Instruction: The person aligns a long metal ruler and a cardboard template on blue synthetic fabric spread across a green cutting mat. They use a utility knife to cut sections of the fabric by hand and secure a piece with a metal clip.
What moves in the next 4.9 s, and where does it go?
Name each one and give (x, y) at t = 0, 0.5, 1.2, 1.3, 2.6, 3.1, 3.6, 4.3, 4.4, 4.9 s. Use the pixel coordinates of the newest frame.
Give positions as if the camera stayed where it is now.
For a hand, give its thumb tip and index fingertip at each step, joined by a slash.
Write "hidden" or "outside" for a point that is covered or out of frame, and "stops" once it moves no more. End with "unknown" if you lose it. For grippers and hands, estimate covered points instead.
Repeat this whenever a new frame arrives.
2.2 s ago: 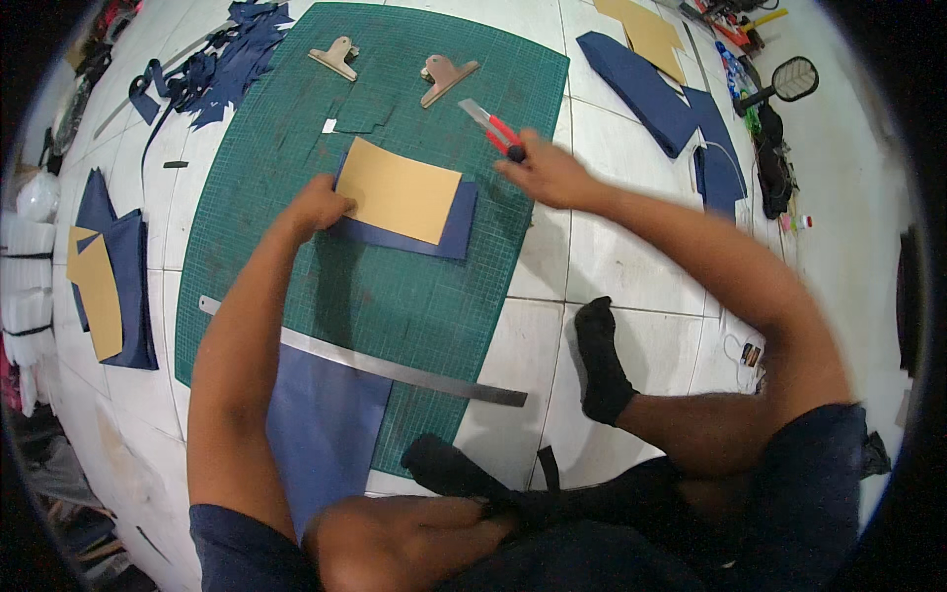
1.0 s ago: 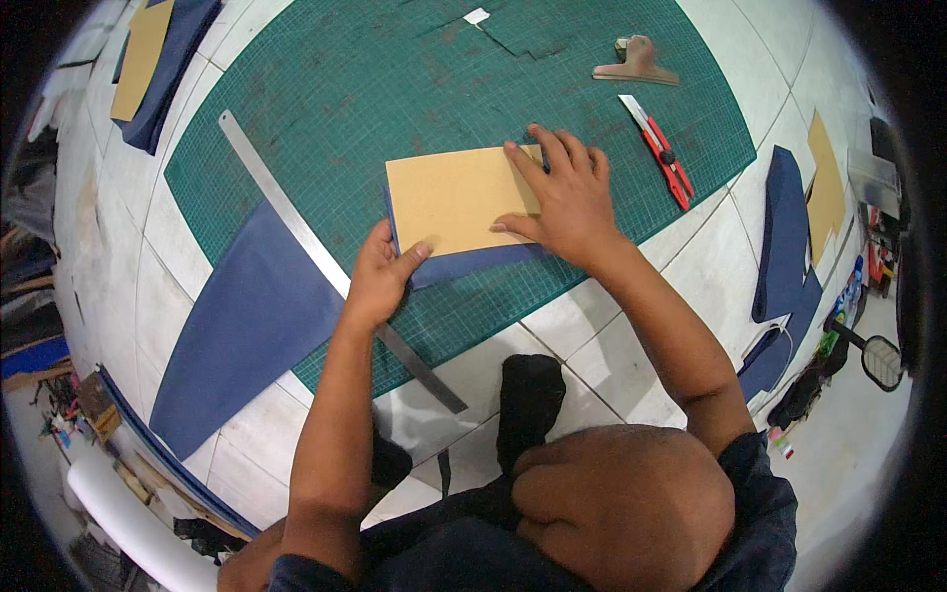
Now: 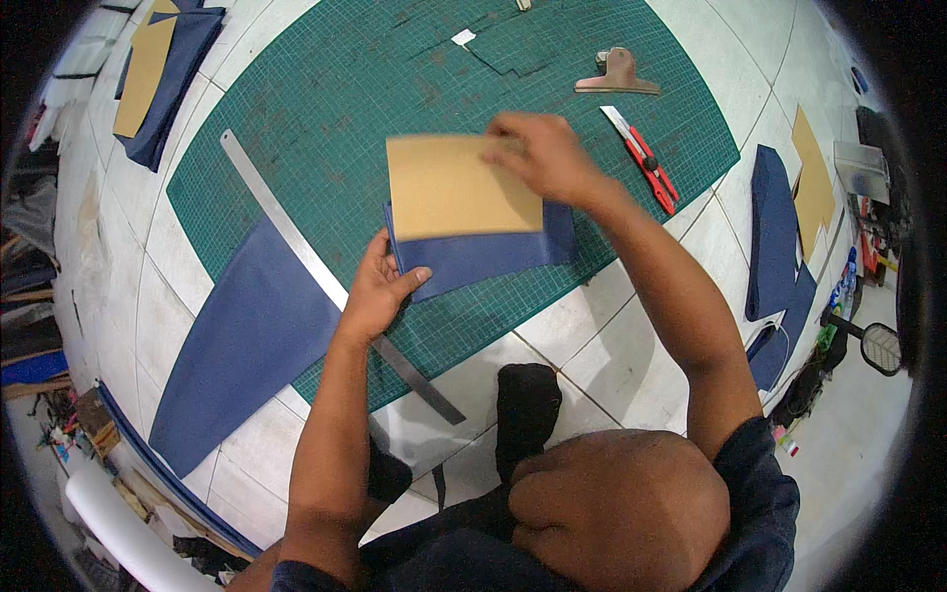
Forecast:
tan rectangular cardboard template: (463, 186) (537, 46) (537, 46) (537, 46) (515, 40) (463, 211) (465, 219) (472, 209) stops
stack of blue fabric rectangles: (481, 252) (477, 236) (466, 204) (466, 201) (471, 212) (469, 260) (534, 172) (545, 194) stops
left hand: (427, 272)/(410, 226) (409, 275)/(394, 230) (392, 233)/(387, 221) (389, 231)/(387, 219) (405, 245)/(386, 216) (397, 247)/(389, 215) (413, 249)/(390, 218) (428, 236)/(425, 207) (432, 235)/(428, 207) (438, 221)/(428, 176)
right hand: (490, 159)/(492, 134) (546, 209)/(562, 160) (524, 219)/(525, 197) (521, 211)/(525, 191) (585, 31)/(586, 24) (523, 205)/(537, 197) (523, 211)/(538, 193) (556, 142)/(573, 111) (565, 116)/(584, 84) (609, 60)/(619, 54)

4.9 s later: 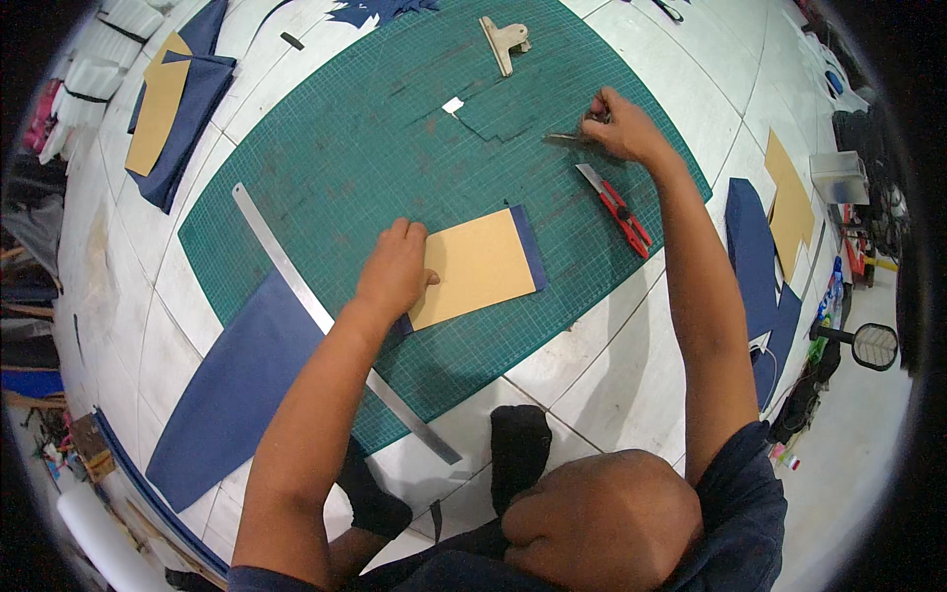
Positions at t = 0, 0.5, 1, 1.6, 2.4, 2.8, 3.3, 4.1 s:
stack of blue fabric rectangles: (528, 247) (530, 249) (408, 324) (409, 325) (409, 323) (539, 265) (540, 275) (535, 282)
large metal bulldog clip: (586, 132) (447, 152) (419, 186) (410, 173) (404, 194) (459, 220) (452, 234) (447, 239)
right hand: (584, 118)/(594, 111) (464, 94)/(457, 127) (439, 117)/(442, 149) (430, 104)/(433, 139) (423, 124)/(426, 156) (435, 156)/(456, 178) (410, 185)/(436, 192) (398, 200)/(431, 204)

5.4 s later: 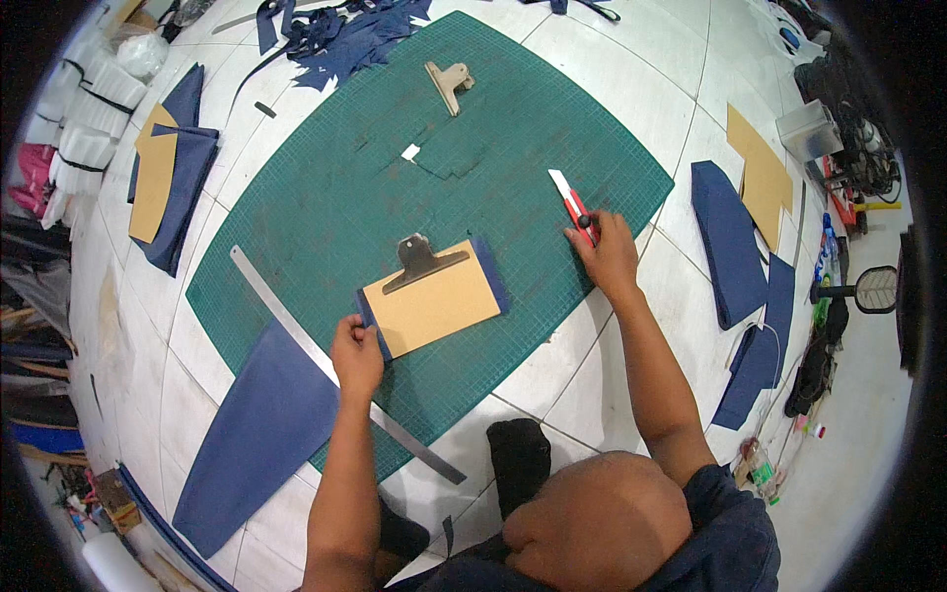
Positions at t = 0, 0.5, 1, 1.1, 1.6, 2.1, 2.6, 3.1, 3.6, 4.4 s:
tan rectangular cardboard template: (432, 300) (432, 274) (427, 272) (427, 272) (431, 274) (491, 282) (503, 279) stops
stack of blue fabric rectangles: (493, 274) (477, 317) (476, 316) (476, 316) (466, 323) (549, 255) (546, 232) stops
large metal bulldog clip: (422, 263) (456, 248) (458, 247) (458, 247) (467, 237) (478, 243) stops
long metal ruler: (329, 370) (329, 370) (329, 369) (328, 370) (437, 230) (458, 262) (449, 299) (445, 319) (444, 321) (451, 328)
left hand: (370, 328)/(361, 321) (367, 238)/(358, 219) (331, 357)/(305, 356) (324, 353)/(305, 353) (368, 231)/(355, 218) (436, 317)/(433, 329) (453, 346)/(423, 320) (462, 346)/(417, 300) (472, 356)/(416, 299) (472, 356)/(414, 292)
right hand: (573, 232)/(592, 221) (577, 233)/(593, 214) (465, 367)/(470, 341) (445, 402)/(447, 376) (490, 329)/(492, 327) (519, 379)/(529, 359) (519, 388)/(527, 359) (515, 401)/(520, 373) (518, 402)/(520, 372) (567, 254)/(592, 229)

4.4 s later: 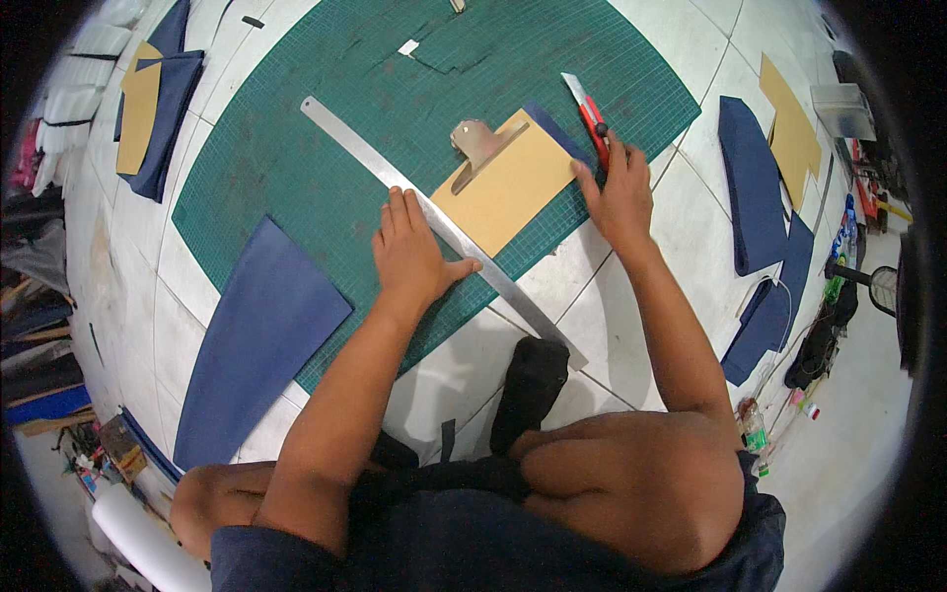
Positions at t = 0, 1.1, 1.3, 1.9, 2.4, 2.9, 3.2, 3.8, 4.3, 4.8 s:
red utility knife: (593, 121) (457, 228) (460, 229) (501, 265) (515, 270) (461, 230) (455, 222) (535, 287) (464, 235) (456, 224)
long metal ruler: (447, 232) (429, 216) stops
right hand: (580, 162)/(610, 140) (478, 266)/(488, 250) (479, 267)/(490, 253) (530, 300)/(536, 289) (540, 308)/(548, 292) (477, 267)/(489, 251) (476, 258)/(485, 241) (560, 322)/(568, 307) (482, 268)/(491, 257) (476, 255)/(485, 242)

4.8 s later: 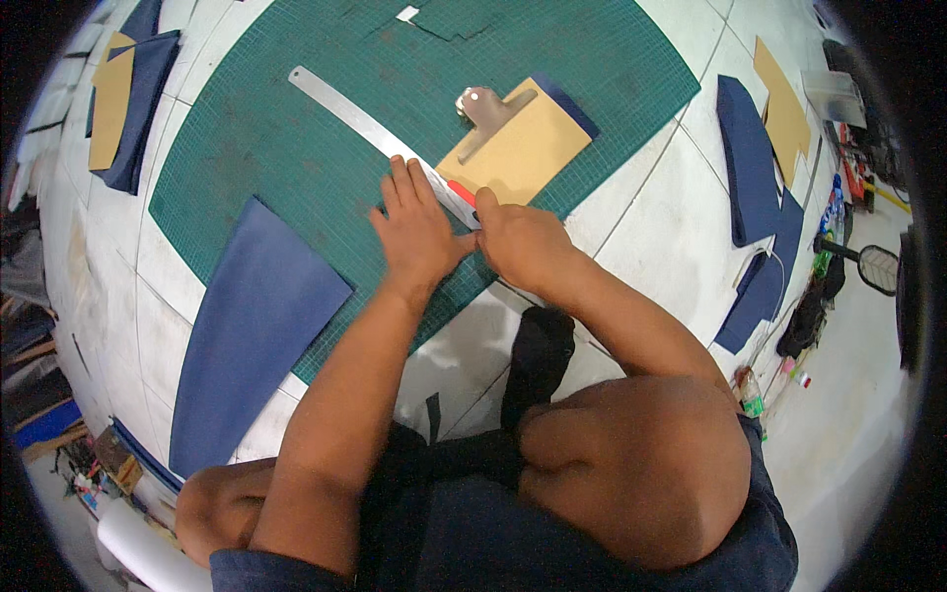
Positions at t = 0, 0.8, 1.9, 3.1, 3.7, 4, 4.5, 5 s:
tan rectangular cardboard template: (518, 148) (518, 148) (518, 148) (518, 148) (495, 150) (457, 153) (501, 156) (501, 156)
stack of blue fabric rectangles: (567, 105) (567, 105) (567, 105) (567, 105) (529, 88) (377, 172) (452, 216) hidden
red utility knife: (463, 195) (515, 241) (650, 227) (681, 234) (686, 244) (665, 235) (585, 230) (531, 262)
large metal bulldog clip: (488, 115) (488, 115) (488, 115) (488, 115) (459, 121) (459, 197) (535, 188) (535, 188)
long metal ruler: (441, 189) (446, 198) (569, 147) (624, 136) (621, 131) (571, 122) (468, 193) (446, 214)
left hand: (476, 238)/(409, 162) (445, 217)/(396, 169) (442, 214)/(424, 200) (412, 208)/(409, 208) (444, 111)/(434, 116) (454, 210)/(464, 213) (411, 214)/(379, 197) (447, 228)/(390, 179)
right hand: (484, 228)/(492, 214) (517, 282)/(539, 264) (609, 240)/(626, 240) (637, 231)/(652, 238) (636, 244)/(655, 250) (614, 246)/(636, 247) (549, 261)/(571, 245) (525, 290)/(546, 273)

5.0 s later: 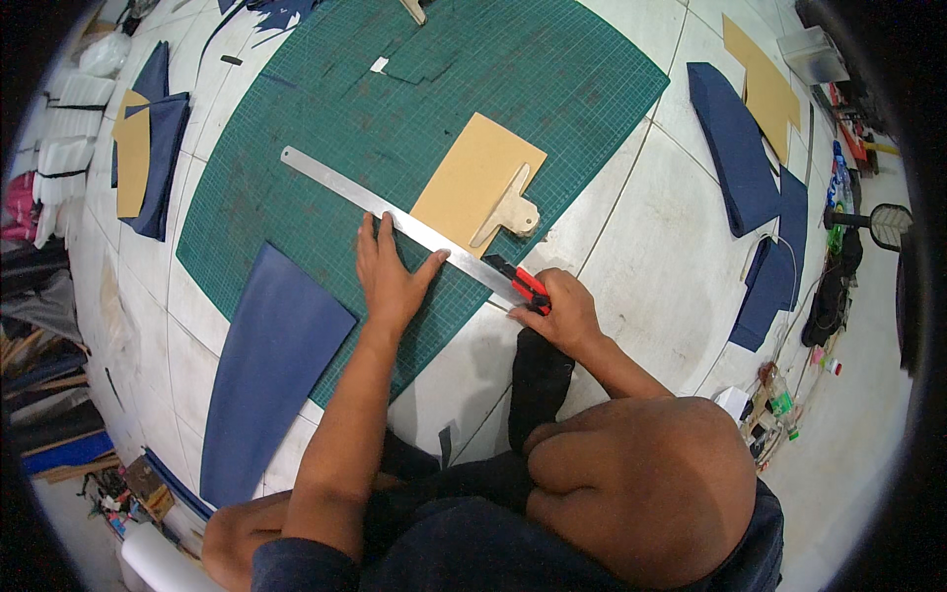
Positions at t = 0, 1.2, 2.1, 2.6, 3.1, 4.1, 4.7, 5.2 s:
red utility knife: (522, 281) (532, 274) (445, 241) (483, 261) (522, 285) (494, 266) (474, 246) (447, 240)
left hand: (439, 257)/(383, 217) (457, 267)/(386, 212) stops
right hand: (520, 309)/(539, 290) (527, 306)/(551, 292) (470, 268)/(476, 254) (513, 290)/(516, 279) (546, 308)/(546, 292) (523, 292)/(524, 280) (504, 279)/(507, 264) (473, 267)/(476, 253)

